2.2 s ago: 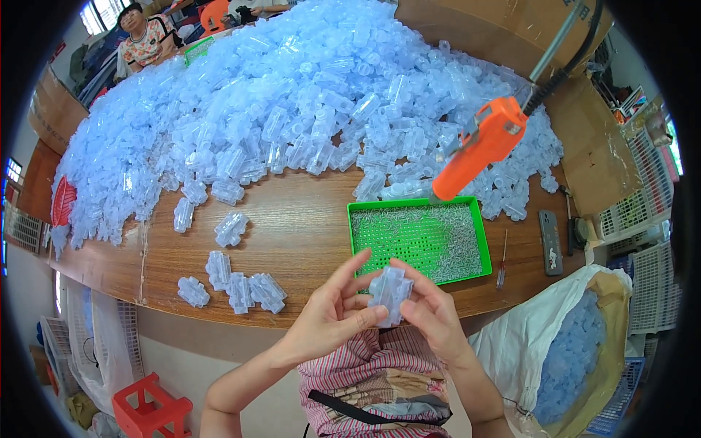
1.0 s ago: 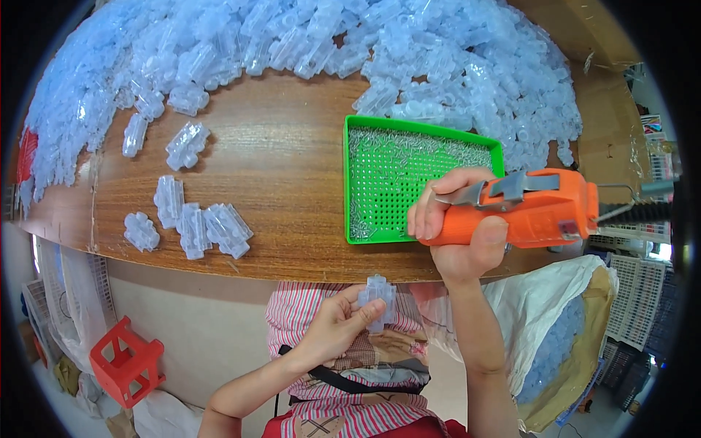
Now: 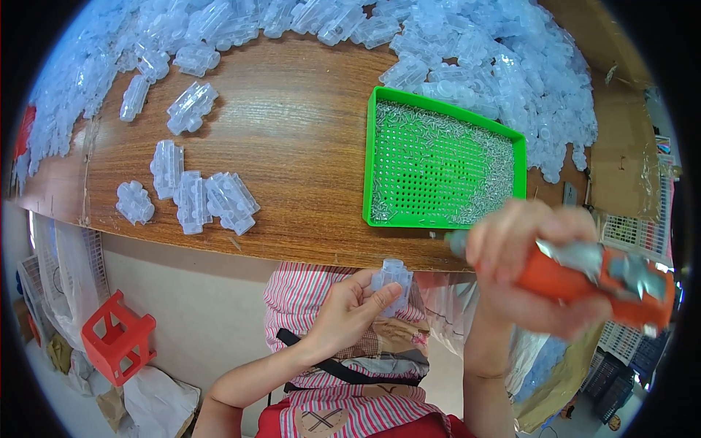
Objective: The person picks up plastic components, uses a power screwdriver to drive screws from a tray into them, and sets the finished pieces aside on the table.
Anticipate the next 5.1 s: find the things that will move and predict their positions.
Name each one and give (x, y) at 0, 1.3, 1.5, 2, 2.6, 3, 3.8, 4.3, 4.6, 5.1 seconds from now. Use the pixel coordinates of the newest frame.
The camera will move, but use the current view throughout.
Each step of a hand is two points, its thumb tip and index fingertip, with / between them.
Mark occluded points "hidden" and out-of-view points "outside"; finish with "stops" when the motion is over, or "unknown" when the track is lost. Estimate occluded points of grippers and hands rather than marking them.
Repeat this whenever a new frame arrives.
orange power screwdriver: (570, 276) (570, 282) (579, 230) (540, 212) (541, 227) (536, 330) (491, 328) (538, 197) (521, 173) (519, 178)
translucent blue plastic component: (391, 286) (392, 292) (385, 300) (367, 300) (380, 285) (387, 278) (385, 274) (371, 299) (384, 291) (391, 288)
left hand: (393, 290)/(398, 276) (392, 295)/(396, 280) (384, 307)/(389, 284) (364, 309)/(358, 286) (379, 301)/(377, 286) (386, 291)/(380, 280) (388, 289)/(382, 280) (377, 310)/(367, 284) (384, 303)/(375, 284) (394, 299)/(383, 282)
right hand: (593, 330)/(541, 224) (600, 321)/(536, 226) (610, 260)/(546, 174) (562, 228)/(492, 169) (567, 250)/(499, 177) (543, 372)/(506, 284) (454, 374)/(418, 269) (563, 213)/(478, 138) (523, 182)/(441, 127) (525, 184)/(441, 129)

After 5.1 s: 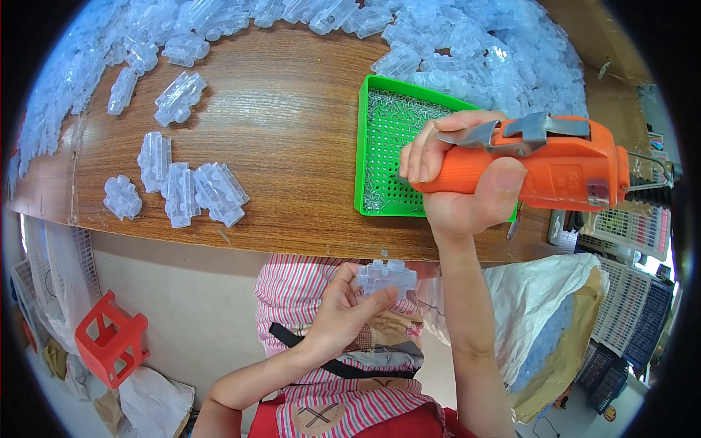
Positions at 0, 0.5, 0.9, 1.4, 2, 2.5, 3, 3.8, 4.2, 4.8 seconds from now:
orange power screwdriver: (517, 168) (556, 309) (547, 314) (531, 315) (497, 324) (477, 342) (607, 149) hidden hidden hidden
translucent blue plastic component: (386, 279) (386, 269) (386, 269) (389, 268) (386, 269) (381, 268) (417, 275) (494, 234) (511, 258) (560, 358)
left hand: (389, 291)/(377, 274) (390, 282)/(377, 264) (390, 280)/(377, 265) (396, 277)/(382, 267) (393, 280)/(381, 266) (387, 281)/(376, 270) (412, 298)/(409, 247) (479, 259)/(488, 188) (496, 287)/(518, 226) (483, 233)/(502, 192)
right hand: (527, 172)/(440, 116) (582, 375)/(541, 265) (565, 379)/(511, 274) (536, 384)/(478, 274) (426, 319)/(445, 279) (444, 387)/(423, 285) (563, 150)/(541, 102) (500, 265)/(503, 220) (515, 272)/(494, 252) (548, 356)/(556, 326)

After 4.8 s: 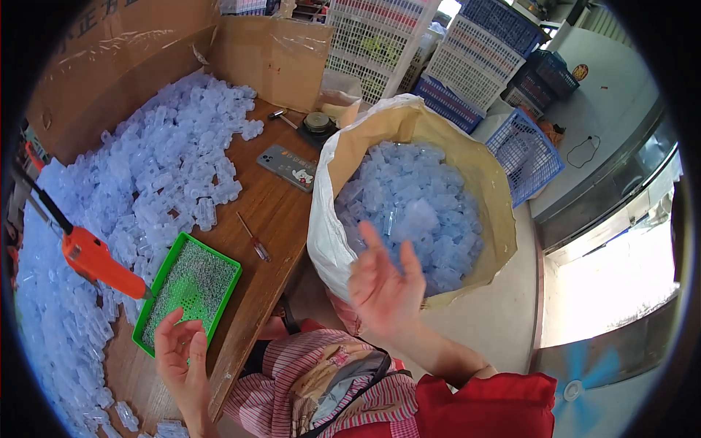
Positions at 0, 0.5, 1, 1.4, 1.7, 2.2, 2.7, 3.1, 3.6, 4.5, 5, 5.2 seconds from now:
orange power screwdriver: (101, 265) (101, 265) (101, 265) (101, 265) (101, 265) (101, 265) (101, 265) (101, 265) (101, 265) (128, 301) (140, 346) (143, 345)
translucent blue plastic component: (127, 416) (127, 416) (127, 416) (127, 416) (127, 416) (127, 416) (127, 416) (127, 416) (127, 416) (197, 413) (256, 385) (251, 381)
left hand: (199, 335)/(178, 312) (149, 370)/(146, 367) (156, 345)/(144, 340) (154, 346)/(142, 336) (155, 347)/(141, 335) (154, 344)/(142, 333) (155, 343)/(140, 334) (159, 337)/(142, 328) (122, 367)/(114, 367) (192, 412)/(200, 393) (263, 390)/(258, 385) (260, 388)/(254, 383)
right hand: (404, 241)/(364, 229) (230, 303)/(213, 298) (189, 356)/(182, 361) (192, 351)/(184, 359) (202, 351)/(192, 358) (204, 363)/(199, 364) (203, 339)/(201, 342) (195, 328)/(205, 323) (165, 250)/(160, 235) (125, 303)/(131, 297) (143, 349)/(151, 341) (143, 347)/(152, 340)

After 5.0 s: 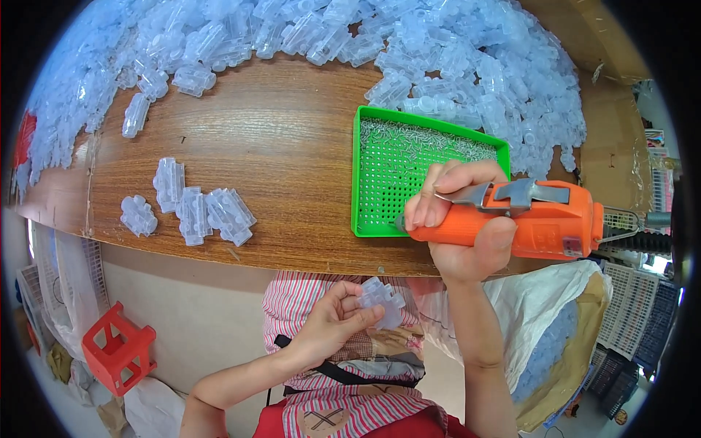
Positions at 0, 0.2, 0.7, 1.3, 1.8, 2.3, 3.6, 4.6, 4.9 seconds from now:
orange power screwdriver: (509, 217) (501, 214) (498, 222) (476, 311) (445, 328) (522, 277) (459, 315) (449, 320) (519, 239)
translucent blue plastic component: (381, 302) (383, 296) (388, 292) (386, 289) (387, 288) (395, 299) (386, 283) (384, 281) (378, 295)
left hand: (375, 310)/(368, 295) (377, 306)/(369, 290) (382, 300)/(382, 284) (383, 296)/(379, 284) (385, 297)/(381, 283) (388, 307)/(382, 287) (386, 294)/(382, 281) (388, 294)/(382, 282) (377, 304)/(366, 291)
right hand: (515, 232)/(444, 181) (507, 223)/(439, 179) (504, 236)/(433, 185) (466, 331)/(459, 282) (447, 394)/(416, 298) (585, 312)/(514, 224) (522, 382)/(464, 290) (486, 372)/(428, 282) (555, 259)/(478, 189)

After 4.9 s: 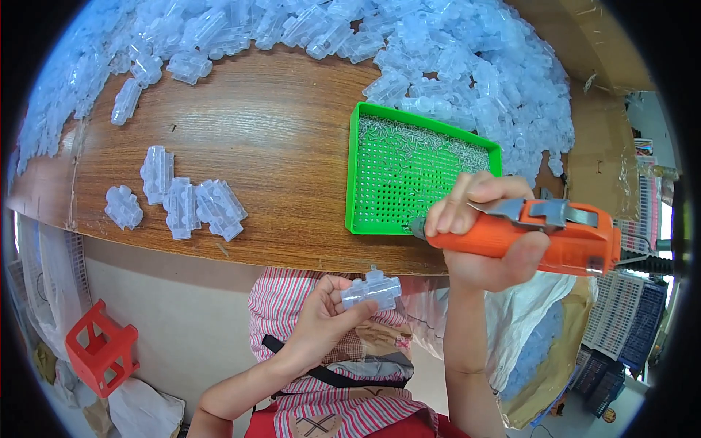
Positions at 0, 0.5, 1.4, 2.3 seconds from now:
orange power screwdriver: (524, 234) (508, 226) (508, 320) (478, 323)
left hand: (370, 303)/(358, 288) (375, 309)/(376, 291) (381, 295)/(383, 283) (382, 294)/(383, 278)
right hand: (555, 255)/(481, 186) (534, 245)/(461, 182) (531, 386)/(475, 291) (459, 384)/(420, 285)

